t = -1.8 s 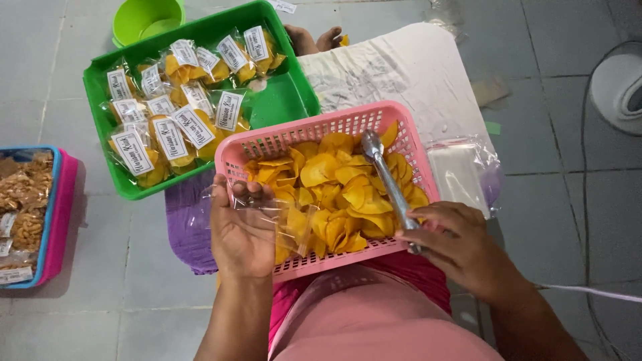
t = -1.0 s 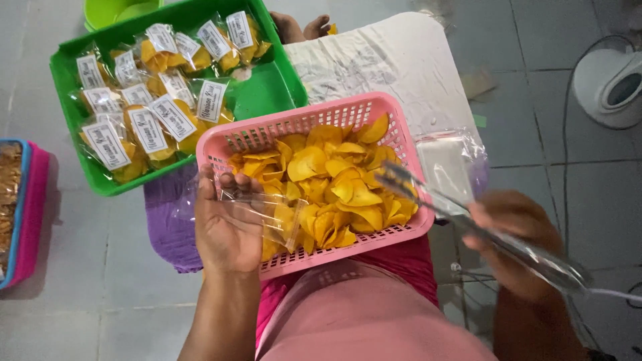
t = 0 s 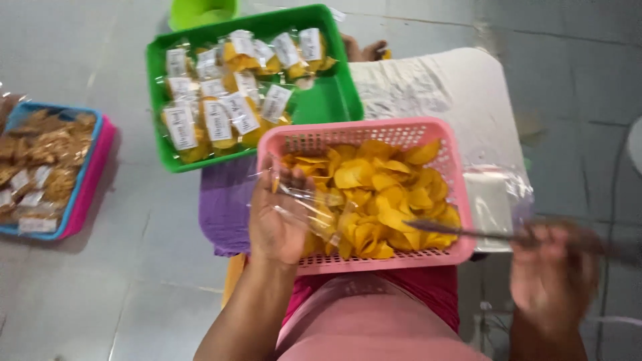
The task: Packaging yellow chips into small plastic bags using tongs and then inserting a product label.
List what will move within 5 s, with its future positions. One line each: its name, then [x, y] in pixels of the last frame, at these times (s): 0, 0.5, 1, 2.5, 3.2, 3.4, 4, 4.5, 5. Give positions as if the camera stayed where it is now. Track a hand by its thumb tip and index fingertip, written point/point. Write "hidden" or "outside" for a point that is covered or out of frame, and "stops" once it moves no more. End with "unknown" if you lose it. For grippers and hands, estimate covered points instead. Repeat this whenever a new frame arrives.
metal tongs: [517, 239] [455, 288] [451, 289] [412, 279] [399, 276] [407, 279] [415, 283] [545, 206] [488, 183]
small clear plastic bag: [299, 204] [285, 194] [301, 192] [327, 183] [333, 181] [347, 188] [315, 184] [322, 182] [315, 186]
large round yellow chip: [397, 223] [360, 211] [348, 202] [327, 182] [324, 177] [331, 178] [310, 176] [312, 177] [300, 175]
left hand: [267, 171]/[269, 158] [246, 179]/[245, 158] [276, 179]/[268, 156] [333, 190]/[361, 179] [333, 190]/[355, 171] [307, 189]/[348, 188] [308, 179]/[330, 165] [311, 179]/[325, 166] [298, 181]/[318, 161]
right hand: [549, 248]/[552, 244] [471, 331]/[485, 317] [441, 308]/[448, 297] [412, 305]/[411, 301] [399, 301]/[401, 301] [406, 307]/[414, 307] [429, 309]/[417, 304] [546, 212]/[567, 198] [510, 177]/[511, 171]

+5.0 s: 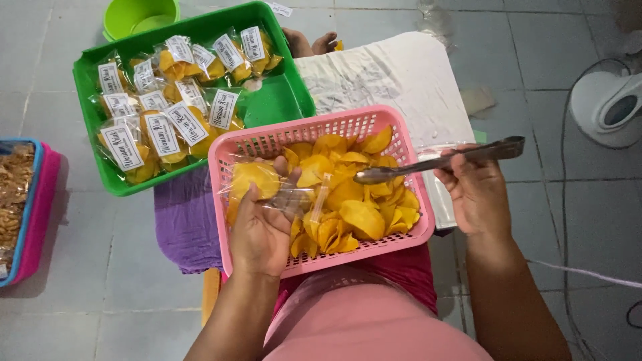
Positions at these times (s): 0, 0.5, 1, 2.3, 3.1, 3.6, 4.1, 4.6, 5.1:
metal tongs: [441, 162] [463, 164] [473, 184] [491, 235] [458, 236] [456, 232] [471, 228] [494, 199] [424, 191]
yellow chip: hidden hidden hidden hidden hidden hidden [370, 170] [368, 187] [327, 191]
right hand: [460, 154]/[461, 148] [477, 165]/[484, 156] [479, 191]/[492, 178] [481, 246]/[500, 230] [447, 249]/[464, 231] [442, 243]/[461, 228] [477, 249]/[484, 234] [517, 205]/[525, 198] [451, 188]/[451, 190]

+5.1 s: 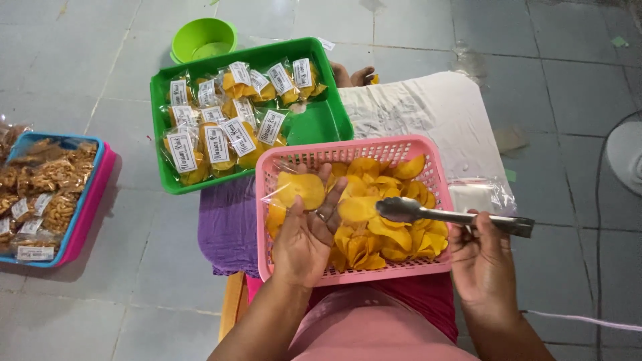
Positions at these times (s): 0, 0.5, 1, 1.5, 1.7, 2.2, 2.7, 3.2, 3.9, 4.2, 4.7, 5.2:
metal tongs: [454, 218] [414, 218] [421, 229] [455, 227] [542, 233] [495, 254] [485, 252] [472, 255] [535, 228] [499, 220] [464, 221] [439, 220]
large round yellow chip: [301, 191] [301, 188] [305, 187] [290, 185] [287, 183] [292, 181] [292, 182] [292, 182] [294, 183] [293, 184] [296, 184] hidden
yellow chip: [358, 209] [320, 197] [319, 199] [294, 194] [292, 195] [297, 193] [297, 194] [297, 195] [298, 195] [299, 196] [305, 196] hidden
oval yellow chip: hidden hidden hidden hidden hidden [393, 201] [394, 198] [393, 193] [415, 182] [405, 200] [366, 202] [347, 197]
left hand: [299, 196]/[314, 170] [307, 199]/[325, 175] [315, 197]/[322, 174] [303, 197]/[319, 185] [302, 195]/[319, 184] [309, 195]/[322, 183] [310, 196]/[320, 181] [307, 198]/[323, 183] [310, 195]/[322, 180] [309, 194]/[327, 185] [317, 198]/[328, 191] [318, 204]/[335, 185]
right hand: [482, 218]/[482, 219] [443, 222]/[443, 220] [445, 230]/[455, 230] [480, 239]/[494, 229] [540, 249]/[576, 243] [488, 268]/[507, 252] [475, 267]/[498, 254] [462, 260]/[485, 255] [545, 231]/[567, 237] [531, 222]/[535, 227] [488, 223]/[496, 221] [468, 225]/[469, 226]

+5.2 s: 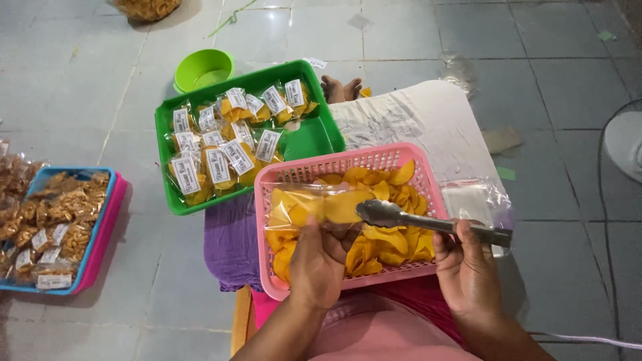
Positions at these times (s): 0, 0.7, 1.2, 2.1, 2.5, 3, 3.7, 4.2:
metal tongs: [433, 224] [413, 227] [438, 230] [487, 200] [443, 218] [441, 211] [473, 198] [477, 164]
small clear plastic bag: [313, 207] [319, 212] [320, 212] [294, 207] [284, 213] [284, 213] [303, 201] [352, 183]
oval yellow chip: [345, 208] [320, 209] [315, 207] [288, 206] [281, 212] [285, 210] [301, 204] [343, 192]
yellow chip: hidden hidden hidden [400, 172] [400, 172] [390, 173] [386, 227] [398, 214]
left hand: [314, 216]/[329, 196] [322, 224]/[348, 208] [321, 220]/[339, 206] [300, 215]/[322, 200] [292, 221]/[320, 208] [288, 220]/[314, 206] [310, 211]/[331, 205] [361, 196]/[382, 198]
right hand: [462, 226]/[463, 226] [441, 230]/[445, 229] [458, 237]/[472, 235] [480, 208]/[504, 199] [435, 239]/[442, 218] [439, 220]/[446, 215] [497, 187]/[499, 185] [498, 153]/[502, 148]

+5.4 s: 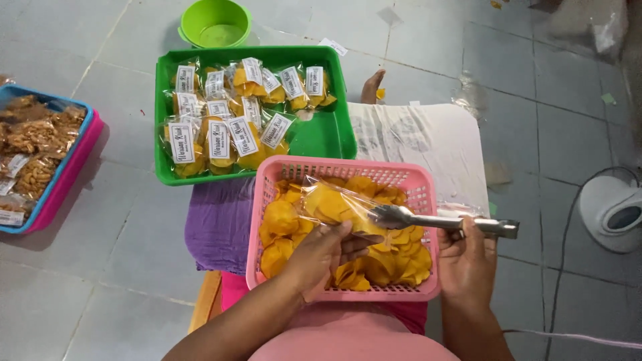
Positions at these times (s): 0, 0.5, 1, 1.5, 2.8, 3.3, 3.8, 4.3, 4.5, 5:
metal tongs: [443, 223] [511, 235] [398, 253] stops
small clear plastic bag: [341, 209] [325, 195] [341, 201] [340, 203] [340, 208] [325, 211] [320, 211] [334, 208] [328, 206] [330, 212]
white product label: hidden hidden hidden hidden hidden [444, 238] [428, 230] [449, 216] [408, 215] [368, 217]
yellow chip: [357, 217] [335, 203] [344, 209] [341, 207] hidden hidden hidden hidden hidden hidden
left hand: [349, 219]/[353, 231] [322, 202]/[346, 211] [333, 204]/[350, 224] [336, 212]/[351, 219] [324, 218]/[322, 195] [305, 217]/[305, 197] [301, 214]/[300, 194] [318, 213]/[316, 192] [308, 213]/[308, 192] [309, 216]/[310, 193]
right hand: [469, 220]/[473, 218] [520, 250]/[544, 249] [446, 264]/[423, 249] [367, 233]/[368, 221] [459, 204]/[451, 191] [442, 241]/[443, 230] [434, 229]/[430, 231] [473, 225]/[472, 216] [434, 217]/[427, 207] [390, 208]/[383, 206]

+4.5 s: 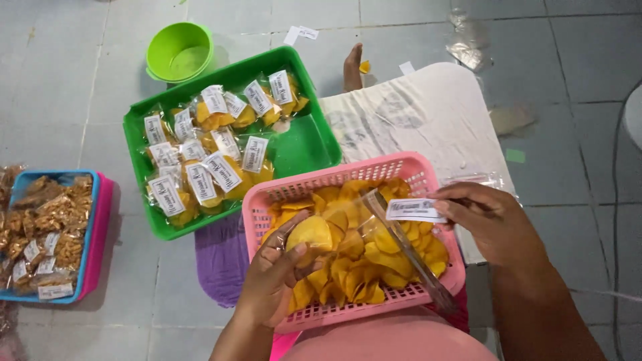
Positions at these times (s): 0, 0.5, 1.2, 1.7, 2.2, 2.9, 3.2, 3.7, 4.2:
small clear plastic bag: [326, 227] [329, 232] [337, 231] [342, 229] stops
white product label: [416, 211] [373, 223] [364, 229] [371, 229] [365, 229] [358, 223] [353, 226] stops
left hand: [304, 244]/[304, 214] [307, 246]/[306, 214] [312, 246]/[313, 216] [314, 245]/[314, 215] [319, 245]/[316, 214] [305, 241]/[314, 210] [308, 242]/[315, 212] [310, 243]/[318, 213] [320, 248]/[321, 212]
right hand: [444, 207]/[435, 197] [394, 208]/[387, 207] [381, 218]/[369, 213] [383, 225]/[374, 224] [374, 232]/[369, 226] [376, 227]/[380, 212] [376, 222]/[376, 220] [383, 219]/[376, 214] [374, 226]/[375, 215]

